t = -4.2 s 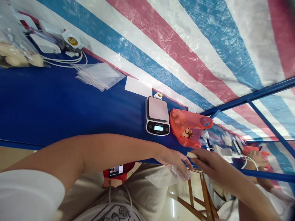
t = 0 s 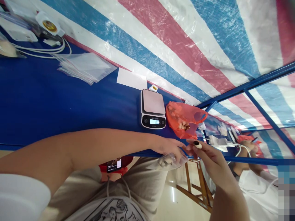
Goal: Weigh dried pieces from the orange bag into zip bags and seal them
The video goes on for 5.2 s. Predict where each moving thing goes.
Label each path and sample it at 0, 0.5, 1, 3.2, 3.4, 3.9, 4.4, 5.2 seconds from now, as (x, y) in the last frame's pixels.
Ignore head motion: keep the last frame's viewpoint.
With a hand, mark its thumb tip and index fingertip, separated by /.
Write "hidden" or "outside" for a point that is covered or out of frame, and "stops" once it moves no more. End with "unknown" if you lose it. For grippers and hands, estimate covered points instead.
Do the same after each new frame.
clear zip bag with dried pieces: (168, 161) (169, 159) (176, 154) (157, 103) stops
dark-edged dried piece: (198, 145) hidden hidden hidden hidden (175, 135) (173, 136) (173, 140)
right hand: (194, 147)/(187, 144) (202, 140)/(199, 139) (188, 152)/(191, 162) (174, 129)/(172, 134) (172, 130)/(173, 131) (172, 137)/(174, 129) (168, 135)/(171, 128) (177, 136)/(176, 137)

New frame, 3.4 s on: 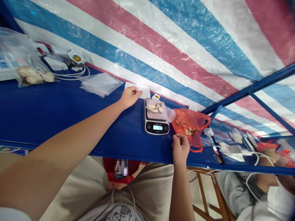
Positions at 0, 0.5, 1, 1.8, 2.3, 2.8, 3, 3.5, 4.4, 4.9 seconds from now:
dark-edged dried piece: hidden (179, 141) (176, 141) (176, 145) hidden hidden hidden (176, 131) hidden hidden
left hand: (142, 92)/(136, 96) (142, 92)/(137, 96) (142, 93)/(137, 96) (142, 93)/(137, 97) (142, 94)/(137, 97) (146, 93)/(140, 97) (147, 95)/(141, 99) (147, 96)/(142, 100) (188, 138)/(184, 139) (183, 138)/(177, 138)
right hand: (175, 135)/(176, 136) (175, 142)/(177, 134) (171, 140)/(174, 134) (179, 140)/(179, 142) (179, 137)/(177, 142) unknown

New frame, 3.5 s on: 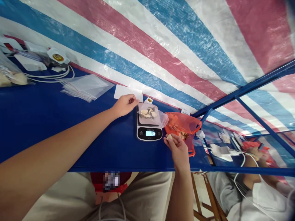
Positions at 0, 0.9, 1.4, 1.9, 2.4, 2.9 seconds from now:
left hand: (139, 101)/(134, 105) (181, 144)/(177, 144) (176, 144)/(170, 144) (173, 144)/(169, 144) (174, 143)/(170, 143) (175, 140)/(170, 138)
right hand: (170, 138)/(171, 137) (184, 123)/(180, 125) (181, 127)/(181, 129) (175, 135)/(175, 135) (174, 131)/(172, 131) (172, 125)/(170, 127)

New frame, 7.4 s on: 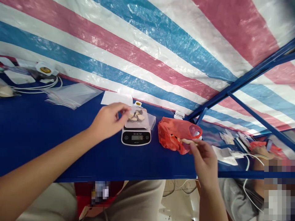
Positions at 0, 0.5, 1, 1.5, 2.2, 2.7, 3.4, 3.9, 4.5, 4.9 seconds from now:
pale dried sliver: (186, 141) (160, 125) (155, 122) (144, 123) stops
left hand: (130, 116)/(132, 114) (123, 107)/(125, 107) (124, 104)/(124, 106) (121, 100)/(121, 102) (116, 97)/(116, 100) (118, 98)/(118, 101) (121, 103)/(119, 105) (124, 106)/(121, 106) stops
right hand: (191, 143)/(192, 141) (159, 124)/(161, 125) (155, 122)/(157, 122) (156, 120)/(158, 121) (156, 122)/(158, 123) (151, 128)/(151, 124) (149, 129)/(150, 125) (147, 131)/(147, 126) stops

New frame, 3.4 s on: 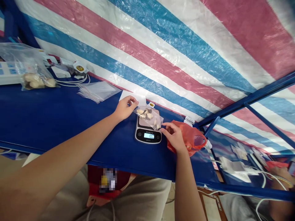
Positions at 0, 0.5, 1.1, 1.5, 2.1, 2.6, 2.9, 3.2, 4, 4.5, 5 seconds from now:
orange plastic bag: (187, 138) (187, 138) (187, 138) (187, 138) (187, 138) (187, 138) (187, 138) (185, 136) (181, 140) stops
pale dried sliver: (156, 123) (156, 123) (156, 123) (156, 123) (159, 127) (199, 156) (187, 139) hidden hidden hidden hidden
left hand: (138, 102)/(136, 103) (140, 105)/(137, 104) (140, 105)/(138, 105) (141, 105)/(139, 105) (144, 110)/(141, 107) (143, 107)/(141, 106) (141, 105)/(139, 105) (176, 150)/(181, 143) (169, 151)/(168, 147) (168, 151)/(167, 149) (171, 148)/(172, 144)
right hand: (161, 129)/(162, 126) (159, 130)/(159, 126) (158, 131)/(159, 126) (157, 131)/(158, 125) (158, 130)/(159, 130) (199, 158)/(200, 161) (188, 140)/(191, 146) (185, 133)/(186, 137) (181, 142)/(176, 143) (179, 133)/(179, 138) (185, 131)/(183, 135)

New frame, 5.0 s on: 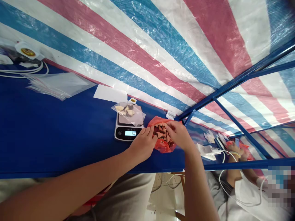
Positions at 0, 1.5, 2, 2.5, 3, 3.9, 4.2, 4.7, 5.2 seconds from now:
clear zip bag with dried pieces: (129, 113) (129, 113) (129, 113) (129, 113) (127, 112) (130, 113) (130, 113) (124, 109) (100, 118)
left hand: (153, 144)/(154, 140) (101, 94)/(100, 93) (101, 94)/(100, 93) (101, 94)/(100, 93) (102, 95)/(101, 94) (116, 105)/(116, 105) (117, 106)/(117, 107) (110, 99)/(110, 100) (102, 93)/(102, 93)
right hand: (166, 126)/(164, 130) (144, 118)/(141, 116) (139, 117)/(137, 113) (135, 118)/(135, 114) (137, 116)/(135, 116) (140, 119)/(138, 117) (141, 117)/(140, 116) (135, 105)/(136, 113) (110, 86)/(108, 98)

